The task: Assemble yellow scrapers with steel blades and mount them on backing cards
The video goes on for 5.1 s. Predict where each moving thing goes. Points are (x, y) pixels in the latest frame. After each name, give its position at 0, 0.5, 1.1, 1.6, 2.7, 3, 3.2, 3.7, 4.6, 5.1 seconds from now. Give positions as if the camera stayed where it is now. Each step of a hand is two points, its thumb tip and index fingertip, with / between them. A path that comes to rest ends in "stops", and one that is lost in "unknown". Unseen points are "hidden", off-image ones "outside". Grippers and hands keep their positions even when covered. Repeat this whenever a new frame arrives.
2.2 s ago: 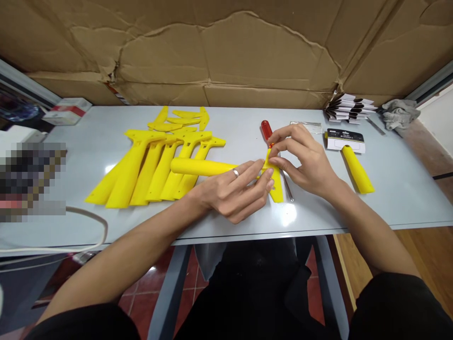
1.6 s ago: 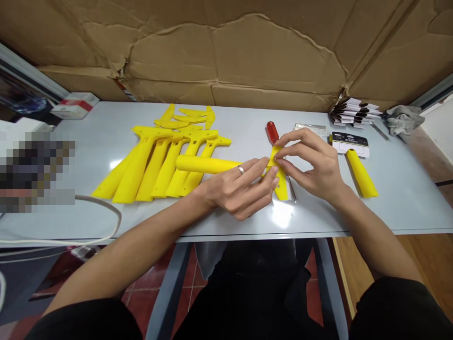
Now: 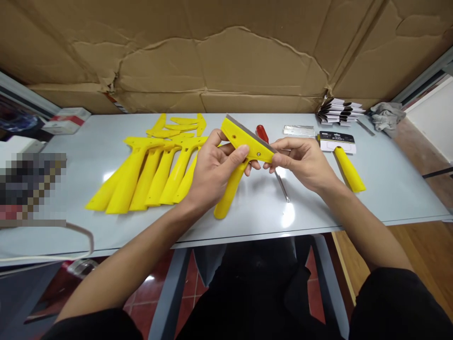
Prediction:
yellow scraper with steel blade: (241, 161) (241, 165) (243, 166) (237, 161) (238, 162) (242, 169) (241, 169) (244, 164) (242, 161) (239, 185)
left hand: (254, 145)/(239, 144) (260, 151)/(242, 147) (262, 154)/(246, 150) (252, 149)/(241, 141) (252, 146)/(236, 142) (260, 152)/(243, 147) (261, 152)/(242, 149) (262, 157)/(242, 150) (273, 173)/(241, 160) (264, 200)/(266, 206)
right hand: (271, 164)/(262, 153) (271, 154)/(261, 142) (270, 156)/(262, 151) (292, 137)/(286, 136) (275, 158)/(271, 154) (268, 159)/(264, 157) (263, 161)/(260, 158) (261, 169)/(265, 149) (265, 174)/(264, 159) (265, 156)/(265, 138)

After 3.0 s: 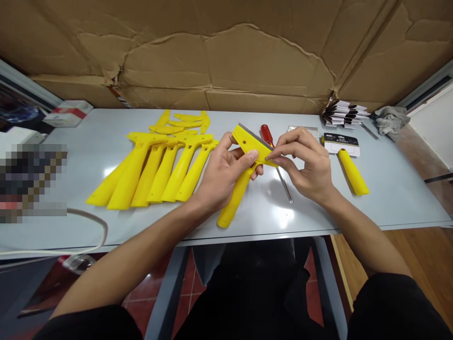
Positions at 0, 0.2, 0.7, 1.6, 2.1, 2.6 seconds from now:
yellow scraper with steel blade: (248, 168) (247, 169) (250, 164) (249, 160) (244, 185) (244, 178)
red-handled screwdriver: (275, 161) (275, 161) (275, 161) (275, 161) (275, 158) (322, 144)
left hand: (268, 151)/(249, 147) (269, 151)/(248, 148) (270, 157)/(249, 149) (281, 173)/(248, 160) (268, 201)/(271, 206) (263, 190)/(271, 196)
right hand: (274, 160)/(271, 157) (269, 161)/(266, 157) (268, 169)/(271, 149) (272, 174)/(271, 159) (269, 156)/(269, 137) (299, 136)/(307, 102)

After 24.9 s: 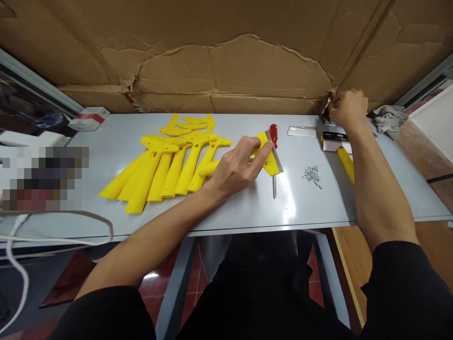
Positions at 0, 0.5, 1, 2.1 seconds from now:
yellow scraper with steel blade: (248, 161) (246, 161) (225, 125) (208, 104)
black and white backing card: hidden (343, 94) (317, 78) (266, 129)
left hand: (253, 153)/(276, 142) (258, 152)/(276, 138) (238, 127)/(227, 112) (189, 93)/(201, 104)
right hand: (334, 104)/(335, 103) (347, 91)/(345, 86) (339, 68)/(339, 60) (285, 128)/(273, 119)

